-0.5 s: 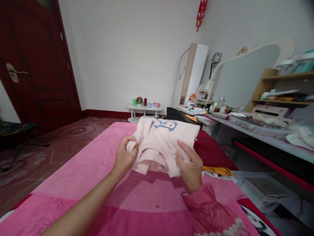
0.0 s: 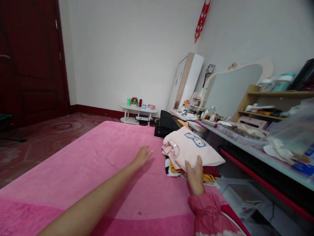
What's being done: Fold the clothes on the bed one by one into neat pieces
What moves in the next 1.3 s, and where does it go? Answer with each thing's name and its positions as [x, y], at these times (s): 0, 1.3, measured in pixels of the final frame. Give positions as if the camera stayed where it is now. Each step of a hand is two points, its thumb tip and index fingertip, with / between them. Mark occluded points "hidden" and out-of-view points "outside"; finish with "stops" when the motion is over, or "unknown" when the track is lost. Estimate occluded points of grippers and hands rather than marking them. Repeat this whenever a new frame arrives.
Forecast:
left hand: [152, 148]/[151, 144] [138, 161]/[142, 161]
right hand: [189, 158]/[199, 152] [143, 167]/[139, 166]

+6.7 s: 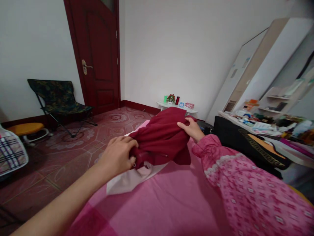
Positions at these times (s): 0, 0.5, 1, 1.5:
maroon top: [162, 138] [150, 139] stops
left hand: [131, 157]/[138, 150] [148, 161]/[148, 146] stops
right hand: [178, 124]/[184, 120] [162, 139]/[169, 130] [164, 148]/[166, 143] [271, 196]/[274, 190]

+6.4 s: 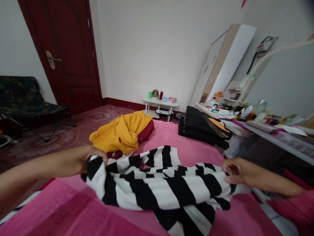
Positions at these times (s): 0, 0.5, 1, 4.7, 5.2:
black and white striped sweater: [164, 187] [162, 189] [162, 182] [111, 158] [111, 158]
black top with gold trim: [207, 123] [207, 123] [207, 123] [145, 184] [168, 142]
right hand: [228, 184]/[230, 179] [205, 212]/[184, 171] [197, 186]/[185, 174] [184, 162]/[172, 149] [211, 131]/[209, 128]

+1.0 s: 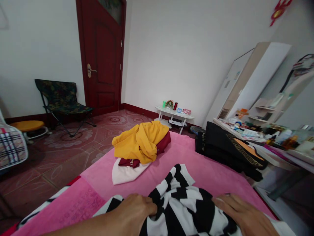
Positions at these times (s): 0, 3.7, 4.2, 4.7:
black and white striped sweater: [184, 206] [134, 167] stops
black top with gold trim: [233, 147] [166, 205] [197, 162] [190, 218]
left hand: outside/[152, 223] [142, 201]/[146, 177] [130, 149]/[134, 144] [130, 195]/[142, 170]
right hand: [227, 224]/[210, 203] [208, 187]/[192, 168] [246, 156]/[242, 152] outside/[251, 216]

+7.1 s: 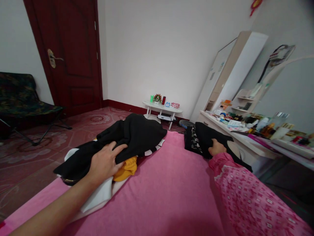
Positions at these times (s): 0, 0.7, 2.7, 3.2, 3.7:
black top with beige lining: [216, 141] [206, 233] hidden hidden hidden
left hand: [122, 158]/[126, 147] [142, 174]/[149, 162] unknown
right hand: [213, 149]/[213, 141] outside unknown

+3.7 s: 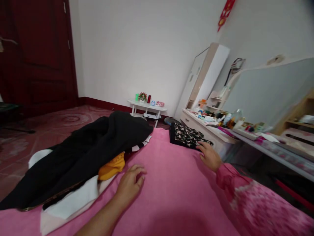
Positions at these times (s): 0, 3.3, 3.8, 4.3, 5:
black floral garment: [189, 135] outside outside [96, 198] [98, 149]
left hand: [142, 177]/[147, 175] outside/[148, 204] outside unknown
right hand: [201, 154]/[195, 149] outside/[200, 189] unknown

